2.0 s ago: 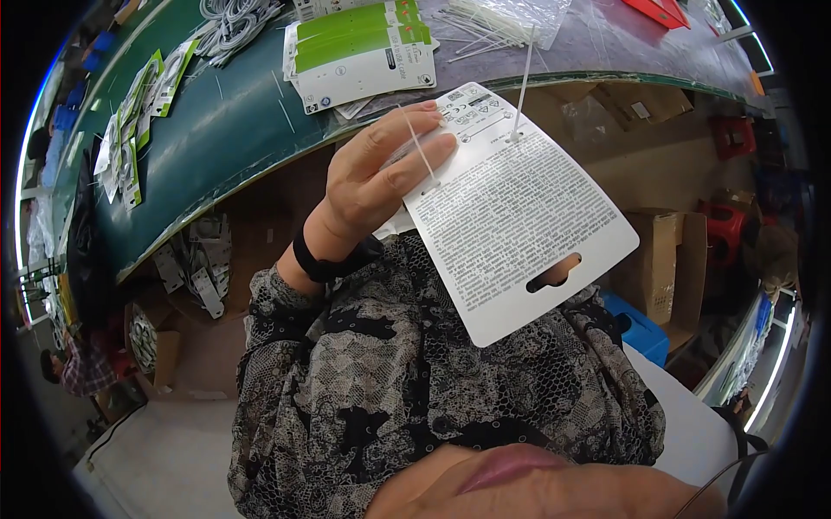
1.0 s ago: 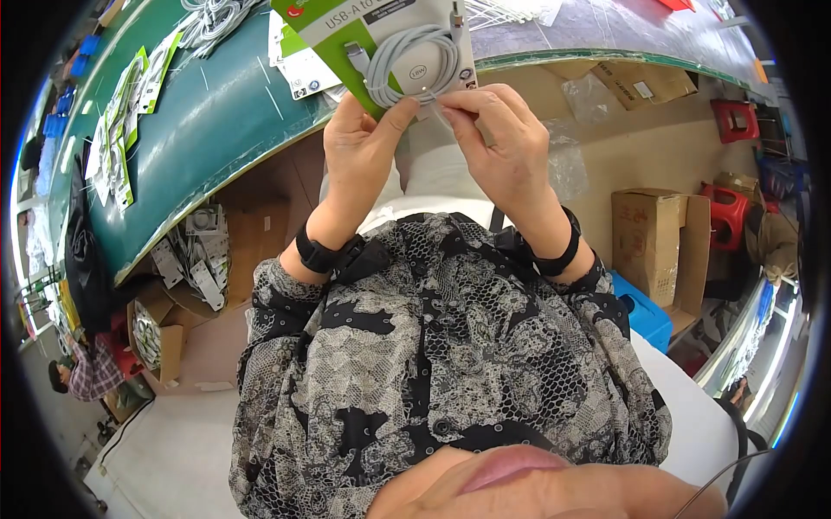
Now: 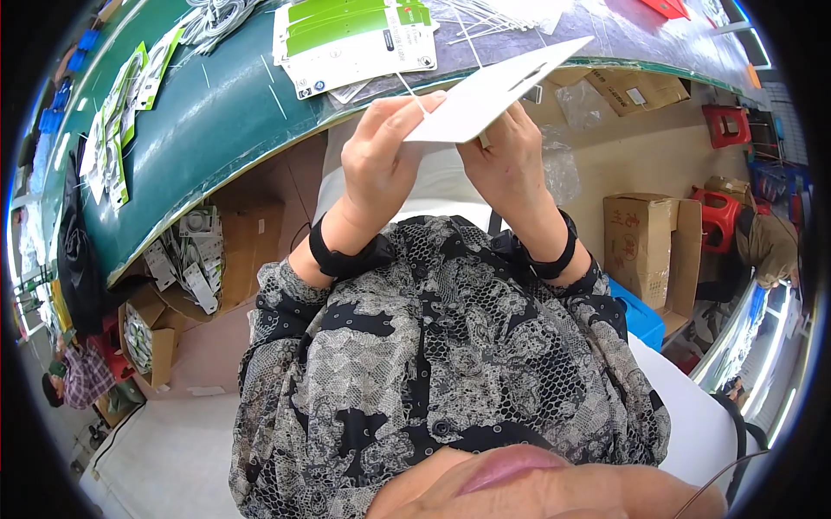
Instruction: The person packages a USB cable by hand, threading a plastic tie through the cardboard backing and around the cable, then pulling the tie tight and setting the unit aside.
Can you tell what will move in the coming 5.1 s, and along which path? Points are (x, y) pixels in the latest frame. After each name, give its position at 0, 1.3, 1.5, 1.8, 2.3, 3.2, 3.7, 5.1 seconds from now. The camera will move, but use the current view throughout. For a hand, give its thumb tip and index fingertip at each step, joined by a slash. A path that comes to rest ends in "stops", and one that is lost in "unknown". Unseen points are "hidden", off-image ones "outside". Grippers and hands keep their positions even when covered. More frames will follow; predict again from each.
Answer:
green and white card with tied USB cable: (483, 99) (428, 79) (422, 74) (426, 81) (427, 82) (425, 84) (409, 90) (414, 208)
left hand: (424, 127)/(433, 101) (422, 128)/(419, 96) (419, 125)/(415, 91) (419, 122)/(416, 91) (411, 100)/(416, 84) (413, 107)/(414, 96) (420, 149)/(423, 147) (400, 188)/(397, 168)
right hand: (457, 116)/(458, 102) (442, 120)/(440, 99) (442, 120)/(447, 93) (449, 121)/(455, 89) (440, 143)/(432, 115) (482, 75)/(467, 52) (442, 106)/(462, 74) (433, 184)/(432, 177)

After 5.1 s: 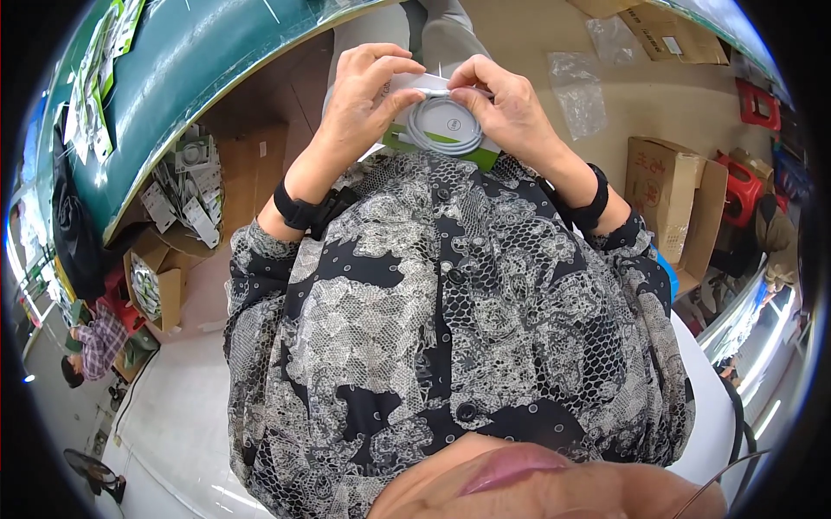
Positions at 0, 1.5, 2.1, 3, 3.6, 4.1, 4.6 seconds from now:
green and white card with tied USB cable: (435, 119) (445, 140) (445, 135) (447, 139) (445, 143) (436, 135) (449, 143)
left hand: (419, 95)/(416, 71) (432, 130)/(431, 121) (433, 125)/(428, 115) (436, 119)/(429, 107) (435, 115)/(423, 102) (433, 110)/(425, 93) (437, 109)/(424, 92)
right hand: (458, 93)/(457, 84) (462, 128)/(446, 107) (461, 117)/(454, 102) (464, 115)/(454, 103) (453, 108)/(453, 105) (456, 110)/(451, 99) (454, 106)/(448, 91)

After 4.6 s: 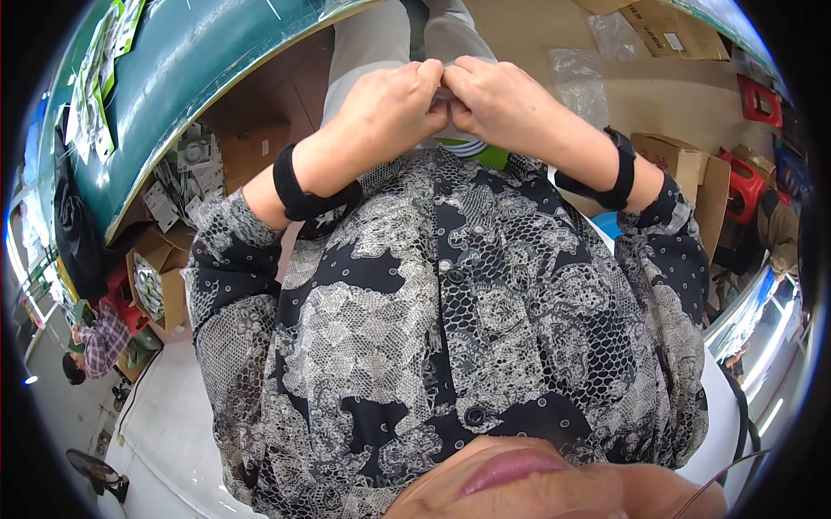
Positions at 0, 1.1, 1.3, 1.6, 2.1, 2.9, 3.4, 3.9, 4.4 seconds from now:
green and white card with tied USB cable: (454, 138) (442, 127) (442, 73) (444, 27) (431, 3) outside outside outside (413, 38)
left hand: (442, 104)/(428, 87) (430, 83)/(419, 83) (405, 26)/(405, 16) (330, 22)/(348, 0) (424, 25)/(424, 12) (438, 38)/(424, 26) (450, 54)/(443, 9) (444, 38)/outside (413, 66)/(393, 35)
right hand: (459, 101)/(453, 86) (460, 98)/(466, 99) (475, 57)/(476, 58) (498, 17)/(492, 16) (490, 11)/(483, 7) (495, 9)/(485, 2) (455, 15)/outside (456, 6)/outside outside

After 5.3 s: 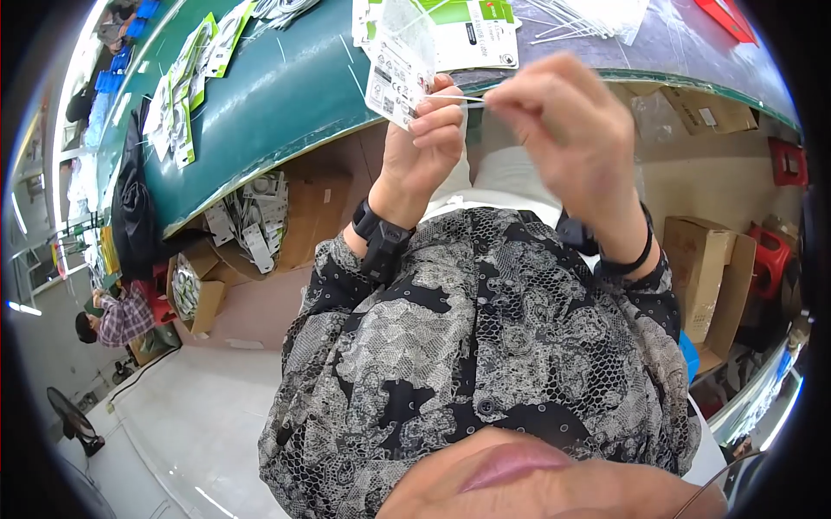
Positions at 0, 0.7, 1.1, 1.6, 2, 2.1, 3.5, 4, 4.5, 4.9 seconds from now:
green and white card with tied USB cable: (401, 62) (440, 76) (346, 72) (201, 74) (195, 52) stops
coiled white USB cable: hidden hidden hidden hidden outside outside outside (395, 25) (450, 48) (457, 52)
green and white backing card: (467, 36) (467, 36) (467, 36) (467, 36) (408, 40) (415, 39) (443, 47) stops
left hand: (418, 83)/(436, 78) (450, 104)/(462, 102) (346, 91)/(363, 75) (209, 91)/(225, 80) (283, 1)/outside outside (368, 32)/(398, 25) (384, 46)/(402, 26) (416, 64)/(447, 55) (416, 66)/(452, 64)
right hand: (507, 109)/(499, 98) (463, 86)/(457, 81) (559, 6)/(556, 1) (459, 28)/(450, 19) (429, 60)/(410, 38) (432, 62)/(413, 38) (412, 4)/outside (446, 73)/(436, 46) (513, 46)/(480, 36) (515, 52)/(503, 33)

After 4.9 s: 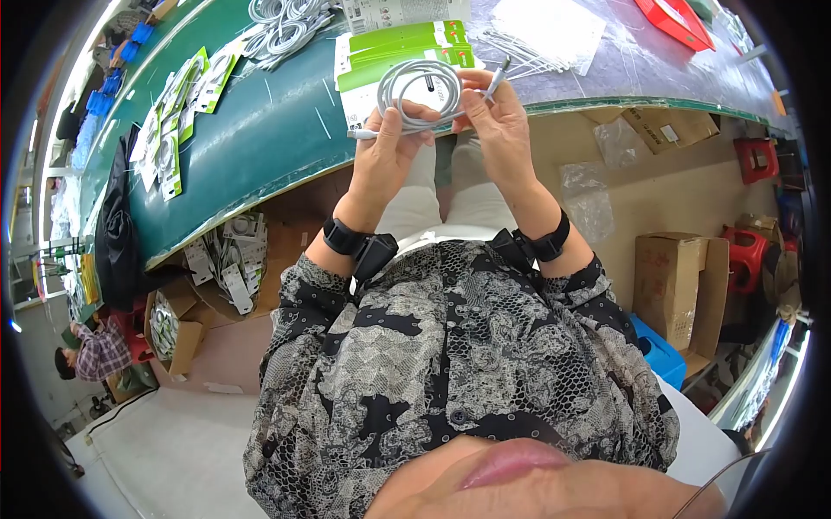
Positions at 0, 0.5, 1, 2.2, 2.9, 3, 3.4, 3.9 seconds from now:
coiled white USB cable: (419, 95) (426, 103) (427, 106) (447, 130) (452, 158) (447, 157) (446, 155) (454, 113)
left hand: (383, 109)/(415, 106) (397, 124)/(422, 115) (400, 126)/(426, 120) (413, 143)/(448, 139) (429, 135)/(446, 155) (428, 132)/(442, 155) (434, 134)/(434, 163) (387, 81)/(407, 91)
right hand: (469, 91)/(459, 75) (467, 99)/(463, 100) (472, 97)/(466, 88) (486, 111)/(481, 120) (467, 136)/(454, 120) (470, 138)/(452, 129) (465, 145)/(455, 149) (472, 111)/(457, 116)

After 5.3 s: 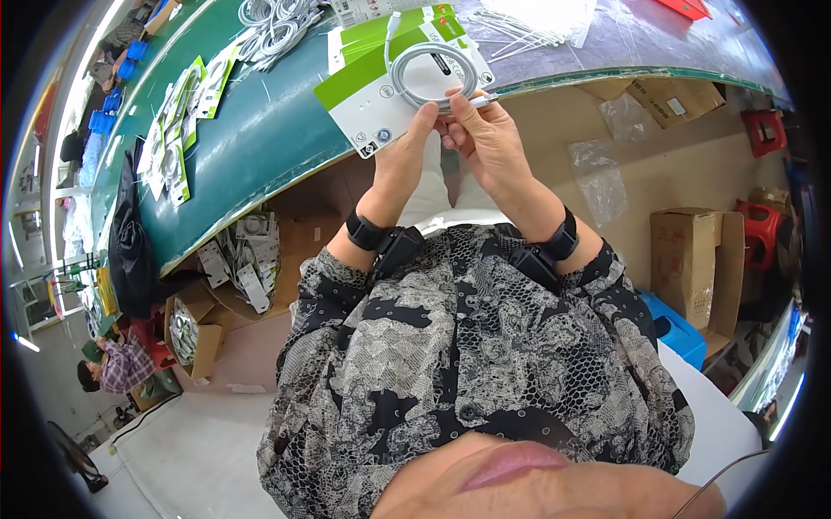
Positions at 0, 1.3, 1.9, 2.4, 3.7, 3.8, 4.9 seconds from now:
coiled white USB cable: (432, 77) (431, 106) (432, 111) (419, 125) (399, 73) (398, 70) (425, 70)
green and white backing card: (403, 96) (413, 113) (412, 113) (413, 120) (403, 87) (402, 84) (426, 85)
white plastic zip tie: hidden hidden hidden hidden (502, 57) (503, 55) (473, 92)
left hand: (430, 105)/(435, 94) (431, 127)/(432, 110) (427, 129)/(429, 109) (425, 129)/(439, 114) (399, 89)/(418, 90) (397, 86)/(417, 87) (422, 88)/(436, 91)
right hand: (462, 99)/(448, 93) (451, 141)/(412, 89) (453, 150)/(419, 85) (446, 142)/(418, 111) (512, 68)/(503, 62) (514, 76)/(505, 69) (479, 98)/(476, 102)

